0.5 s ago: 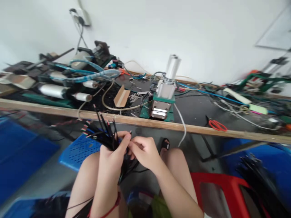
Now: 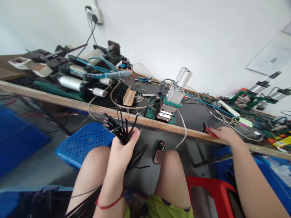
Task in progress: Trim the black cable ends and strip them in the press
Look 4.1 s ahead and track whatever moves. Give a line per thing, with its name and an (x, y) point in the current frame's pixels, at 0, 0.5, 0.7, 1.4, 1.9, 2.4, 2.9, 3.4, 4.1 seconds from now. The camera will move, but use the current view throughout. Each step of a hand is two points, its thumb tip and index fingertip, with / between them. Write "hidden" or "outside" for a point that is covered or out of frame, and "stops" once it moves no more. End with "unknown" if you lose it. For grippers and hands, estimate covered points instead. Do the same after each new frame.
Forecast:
bundle of black cables: (124, 136) (120, 140) (124, 142) (127, 141) (129, 141) (129, 141) (128, 142) (122, 142) (127, 129)
red-handled scissors: (210, 131) (182, 144) (162, 153) (149, 158) (151, 158) (152, 158) (154, 158) (213, 126) (210, 124)
left hand: (141, 130)/(137, 132) (137, 134)/(138, 134) (140, 136)/(141, 136) (144, 137)/(143, 143) (145, 138)/(144, 145) (145, 138)/(144, 145) (144, 138)/(144, 145) (138, 132)/(138, 135) (141, 123)/(138, 125)

